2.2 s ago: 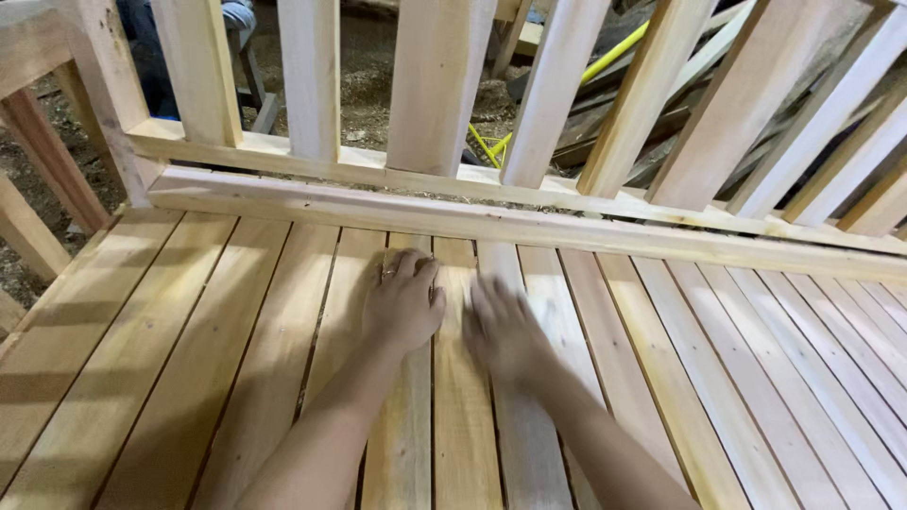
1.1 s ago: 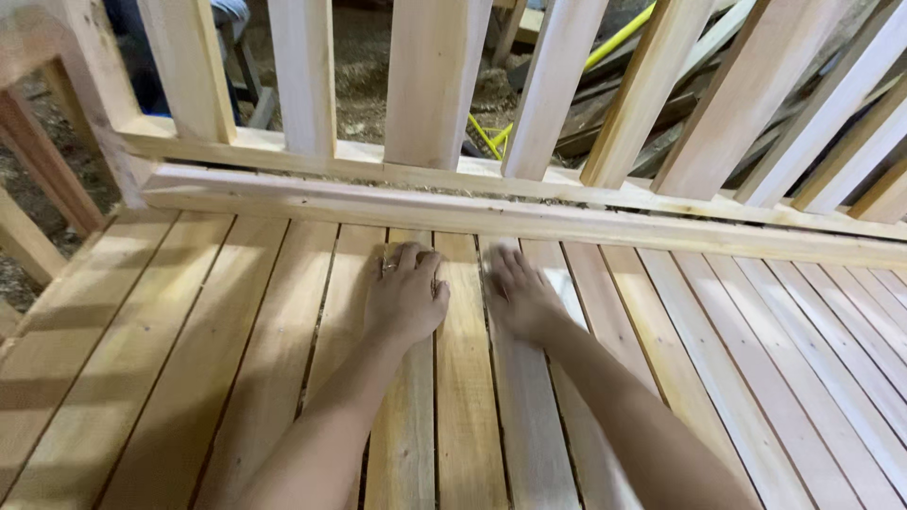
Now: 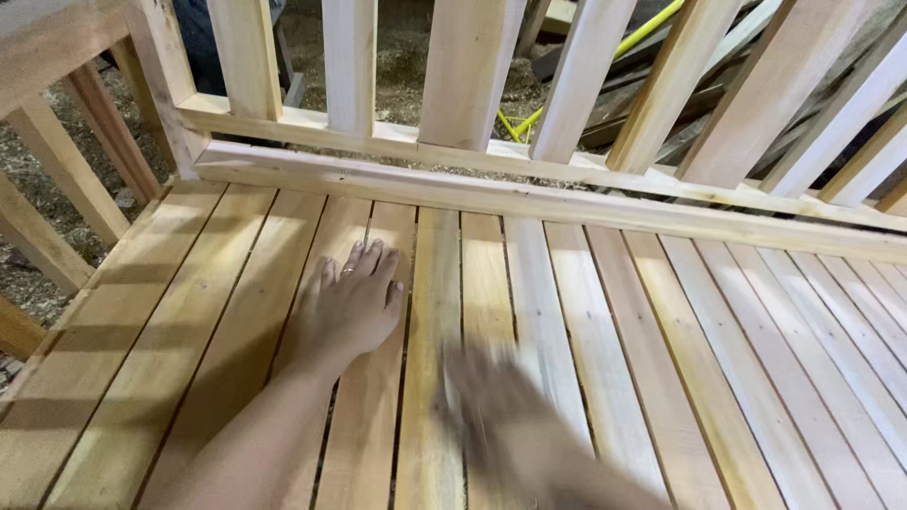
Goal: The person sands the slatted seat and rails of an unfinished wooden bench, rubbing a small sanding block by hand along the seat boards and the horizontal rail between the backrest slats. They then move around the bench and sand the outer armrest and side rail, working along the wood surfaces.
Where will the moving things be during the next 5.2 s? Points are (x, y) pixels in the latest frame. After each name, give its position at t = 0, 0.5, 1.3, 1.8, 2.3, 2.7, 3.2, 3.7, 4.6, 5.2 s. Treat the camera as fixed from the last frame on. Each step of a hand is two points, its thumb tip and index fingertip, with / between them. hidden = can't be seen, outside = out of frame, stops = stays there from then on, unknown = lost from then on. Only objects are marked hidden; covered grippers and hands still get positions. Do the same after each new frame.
folded sandpaper, maroon with white printed back: (489, 390) (488, 244) (456, 267) (457, 241) (422, 398) (351, 285) (216, 358) (259, 230) (247, 328) (272, 241)
left hand: (396, 283)/(392, 248) (392, 271)/(389, 247) (383, 242)/(375, 215) (340, 261)/(341, 234) (347, 258)/(348, 236) (248, 263)/(362, 250) (269, 391)/(264, 345) (316, 228)/(312, 203) (294, 360)/(304, 317) (322, 250)/(317, 223)
right hand: (452, 413)/(461, 358) (423, 246)/(432, 204) (401, 284)/(401, 244) (407, 247)/(410, 219) (381, 449)/(356, 392) (378, 265)/(367, 248) (395, 239)/(382, 236) (382, 245)/(370, 245) (391, 260)/(388, 237) (391, 259)/(393, 231)

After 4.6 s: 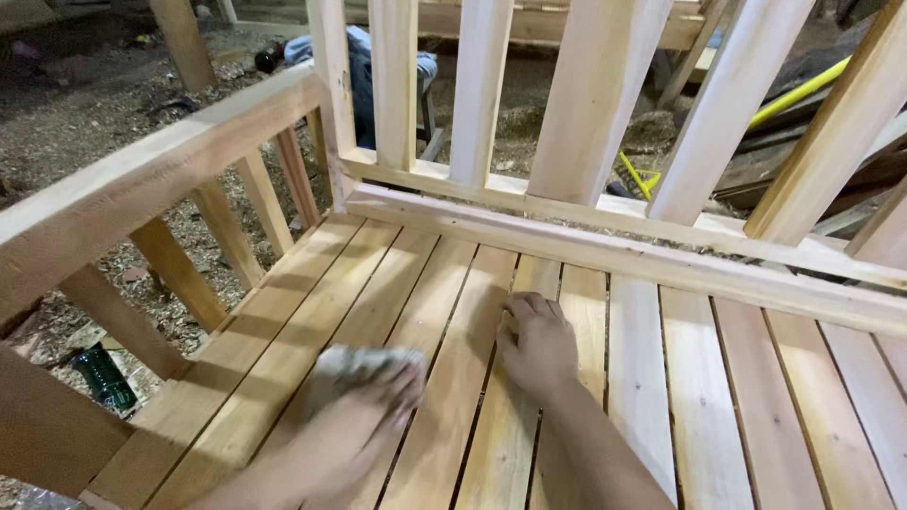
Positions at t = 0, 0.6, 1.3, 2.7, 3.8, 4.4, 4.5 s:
folded sandpaper, maroon with white printed back: (366, 374) (399, 296) (385, 254) (361, 261) (272, 367) (344, 252) (345, 275)
left hand: (399, 414)/(415, 372) (440, 309)/(440, 283) (432, 254)/(429, 244) (410, 259)/(406, 259) (316, 378)/(325, 350) (396, 246)/(394, 243) (393, 271)/(394, 271)
right hand: (504, 329)/(503, 304) (504, 327)/(510, 298) (504, 329)/(510, 299) (502, 330)/(508, 301) (450, 357)/(451, 317) (451, 354)/(447, 313) (449, 358)/(439, 313)

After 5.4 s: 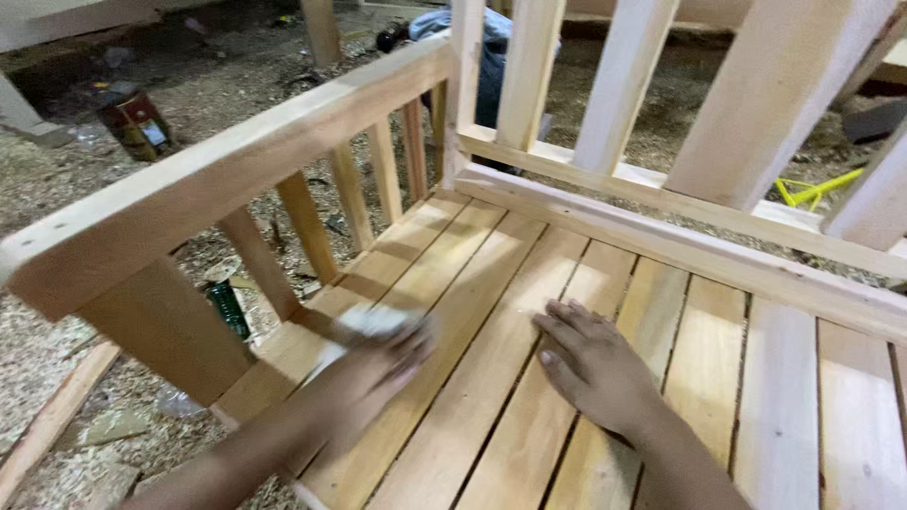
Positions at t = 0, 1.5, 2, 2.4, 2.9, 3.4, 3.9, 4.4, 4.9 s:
folded sandpaper, maroon with white printed back: (368, 334) (419, 238) (425, 256) (427, 284) (447, 240) (275, 398) (354, 289) (315, 366) (315, 374)
left hand: (397, 375)/(411, 339) (470, 238)/(467, 230) (463, 274)/(460, 276) (467, 306)/(465, 304) (494, 250)/(493, 248) (311, 428)/(334, 395) (393, 302)/(395, 317) (357, 393)/(368, 371) (355, 399)/(360, 392)

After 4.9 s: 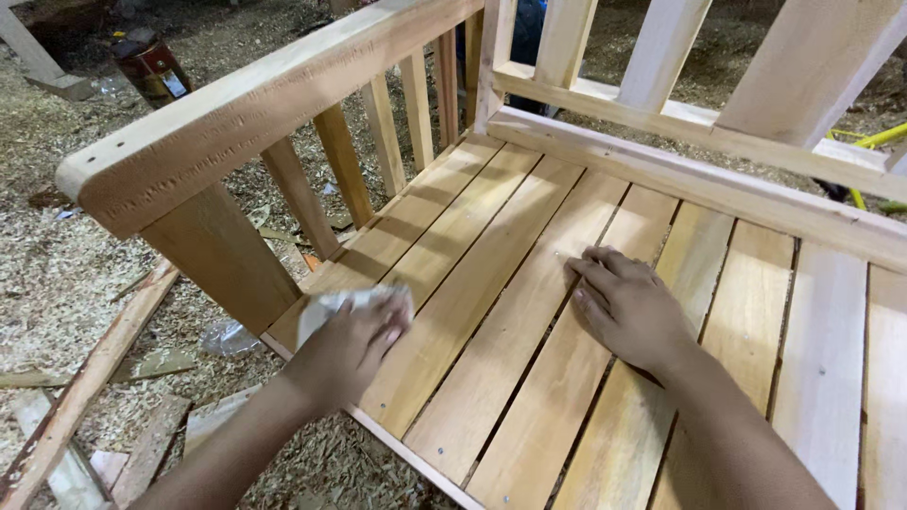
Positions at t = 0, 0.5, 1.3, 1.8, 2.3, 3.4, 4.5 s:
folded sandpaper, maroon with white printed back: (349, 312) (350, 313) (518, 254) (454, 349) (447, 275) (583, 230) hidden
left hand: (388, 336)/(392, 331) (390, 339)/(395, 335) (516, 246)/(526, 249) (374, 245)/(383, 237) (322, 274)/(339, 246) (515, 252)/(523, 232) (526, 214)/(519, 197)
right hand: (580, 295)/(574, 260) (579, 299)/(574, 262) (580, 277)/(585, 208) (433, 419)/(402, 371) (422, 320)/(406, 299) (523, 252)/(530, 238) (685, 231)/(691, 221)

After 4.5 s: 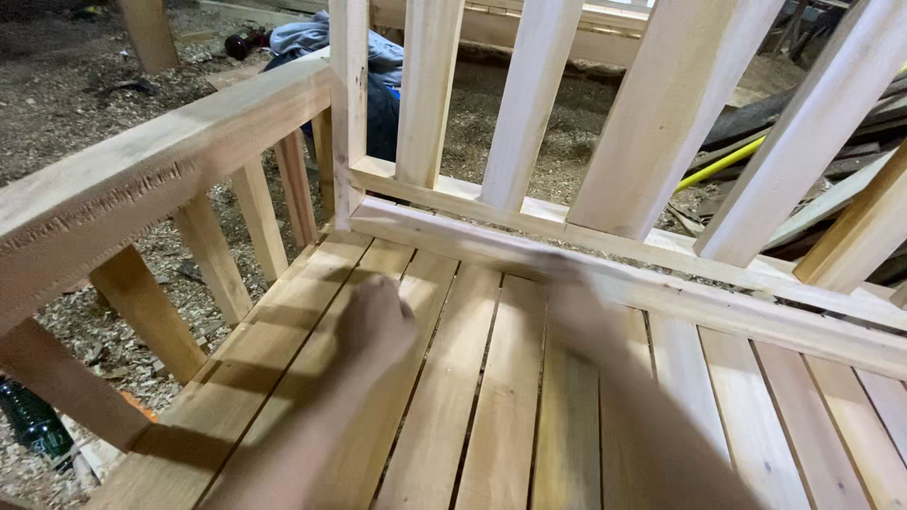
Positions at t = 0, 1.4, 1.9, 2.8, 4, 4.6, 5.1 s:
folded sandpaper, maroon with white printed back: hidden (530, 250) (471, 233) (436, 244) (421, 218) (472, 232) (526, 250)
left hand: (396, 305)/(386, 286) (355, 283)/(339, 272) (359, 282)/(348, 263) (372, 289)/(353, 285) (372, 286)/(353, 258) (380, 283)/(349, 262) (378, 283)/(347, 246)
right hand: (539, 301)/(542, 290) (518, 269)/(501, 256) (444, 232)/(437, 224) (405, 270)/(405, 253) (370, 232)/(380, 216) (435, 246)/(443, 228) (503, 263)/(505, 235)

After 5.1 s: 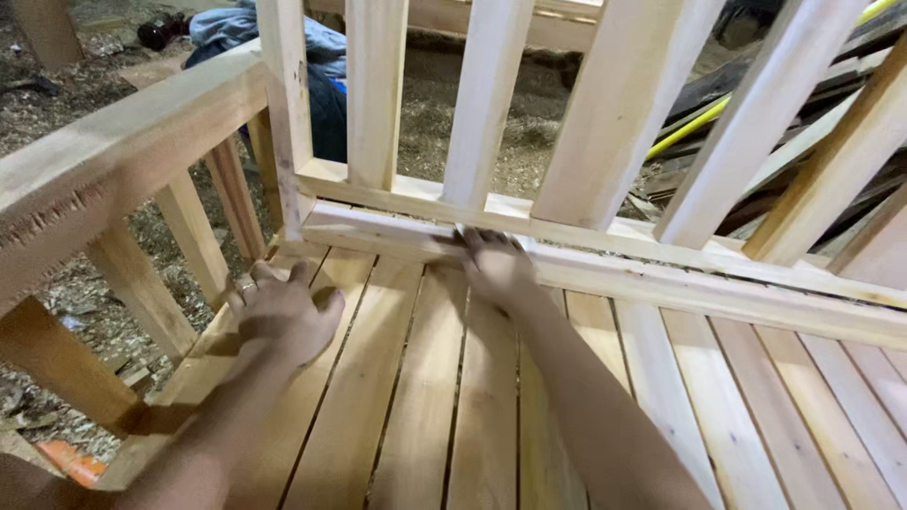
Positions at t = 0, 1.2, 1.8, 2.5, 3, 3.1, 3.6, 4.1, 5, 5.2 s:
folded sandpaper, maroon with white printed back: (489, 241) (595, 268) (578, 267) (581, 271) (574, 264) (572, 270) (542, 265) (429, 250) (664, 293) (664, 297)
left hand: (339, 289)/(301, 252) (504, 310)/(487, 258) (503, 311)/(484, 260) (506, 310)/(485, 257) (506, 310)/(485, 255) (507, 311)/(490, 254) (467, 290)/(431, 243) (428, 280)/(384, 240) (606, 329)/(592, 272) (606, 330)/(591, 272)
right hand: (467, 255)/(467, 227) (583, 282)/(580, 267) (613, 304)/(597, 269) (605, 309)/(597, 269) (600, 294)/(590, 266) (602, 305)/(589, 264) (563, 294)/(547, 278) (461, 278)/(459, 261) (609, 278)/(610, 277) (617, 287)/(616, 272)

